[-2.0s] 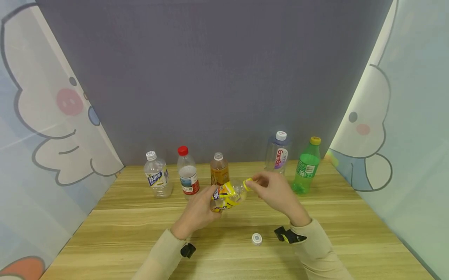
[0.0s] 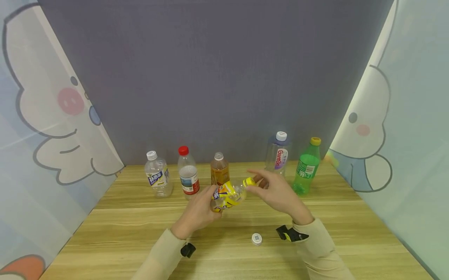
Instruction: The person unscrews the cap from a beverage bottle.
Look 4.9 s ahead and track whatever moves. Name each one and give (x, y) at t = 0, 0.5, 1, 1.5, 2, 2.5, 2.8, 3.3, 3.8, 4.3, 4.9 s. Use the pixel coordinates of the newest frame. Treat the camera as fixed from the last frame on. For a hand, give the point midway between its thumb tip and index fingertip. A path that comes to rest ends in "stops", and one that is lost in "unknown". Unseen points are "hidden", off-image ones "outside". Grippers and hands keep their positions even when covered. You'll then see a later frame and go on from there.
yellow-labeled plastic bottle: (227, 196) (227, 197) (227, 195) (224, 192) (225, 188) (230, 184) (231, 182) (235, 183) (241, 180) (244, 178) (245, 171)
yellow bottle cap: (250, 182) (250, 183) (249, 180) (255, 177) (260, 188) (266, 196) (269, 202) (272, 219) (272, 229) (274, 234) (276, 238)
left hand: (221, 207) (221, 206) (220, 204) (219, 201) (222, 198) (227, 194) (229, 193) (236, 192) (245, 187) (247, 186) (249, 177)
right hand: (247, 182) (249, 185) (249, 183) (253, 180) (260, 192) (265, 200) (268, 207) (272, 227) (272, 239) (273, 245) (273, 238)

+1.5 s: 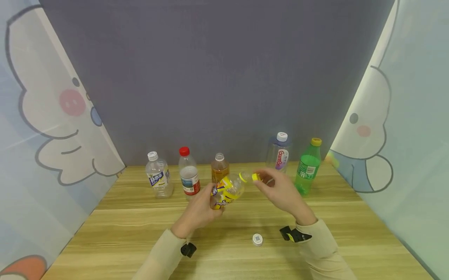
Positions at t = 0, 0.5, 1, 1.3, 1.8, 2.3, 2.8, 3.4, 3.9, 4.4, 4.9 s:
yellow-labeled plastic bottle: (225, 192) (226, 189) (230, 185) (232, 183) (236, 183) (242, 181) (245, 179) (245, 172) stops
yellow bottle cap: (255, 177) (261, 188) (267, 197) (270, 202) (273, 220) (273, 230) (274, 235) stops
left hand: (220, 202) (222, 199) (227, 194) (229, 194) (237, 192) (245, 188) (248, 186) (249, 178) stops
right hand: (254, 181) (260, 193) (266, 201) (269, 207) (272, 227) (272, 239) (274, 245) (274, 238) (278, 204) (286, 172) (287, 156)

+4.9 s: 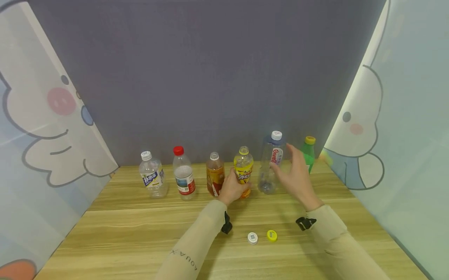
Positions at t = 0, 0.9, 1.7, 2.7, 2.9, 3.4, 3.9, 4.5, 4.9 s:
clear Ganten water bottle: (272, 163) (271, 163) (271, 163) (271, 168) (271, 170) (268, 173) (261, 176) (250, 179) (246, 180)
white Ganten bottle cap: (276, 135) (276, 135) (276, 135) (277, 140) (277, 142) (274, 145) (270, 148) (264, 151) (263, 152)
left hand: (246, 179) (246, 178) (246, 178) (245, 182) (246, 187) (243, 193) (247, 195) (245, 195) (239, 195)
right hand: (282, 155) (280, 142) (280, 143) (281, 152) (280, 153) (277, 156) (270, 160) (261, 165) (257, 166)

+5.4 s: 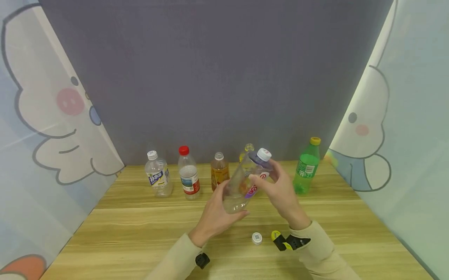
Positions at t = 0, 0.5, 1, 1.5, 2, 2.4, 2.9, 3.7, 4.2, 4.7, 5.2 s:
white Ganten bottle cap: (264, 154) (264, 154) (265, 154) (266, 160) (272, 168) (274, 169) (273, 169) (272, 171) stops
left hand: (239, 199) (237, 200) (235, 200) (232, 200) (233, 203) stops
right hand: (257, 169) (258, 170) (263, 168) (275, 165) (275, 168) (274, 170) (274, 169) (273, 172) stops

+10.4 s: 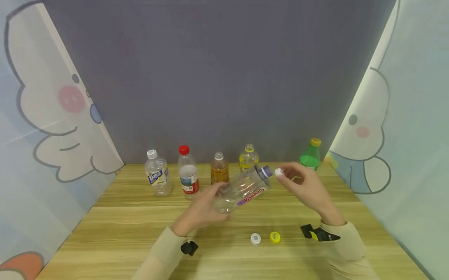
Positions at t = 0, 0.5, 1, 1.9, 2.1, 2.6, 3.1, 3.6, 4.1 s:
clear Ganten water bottle: (241, 190) (240, 185) (240, 183) (240, 175) (241, 175) (247, 172) (255, 170) (271, 166) (279, 169)
white Ganten bottle cap: (279, 173) (279, 189) (274, 208) (266, 225) stops
left hand: (228, 203) (227, 199) (228, 199) (233, 192) (236, 191) (244, 188) (253, 185) (266, 181) (276, 183)
right hand: (279, 175) (279, 194) (272, 214) (263, 234) (262, 235) (269, 218) (286, 186) (313, 159) (315, 150)

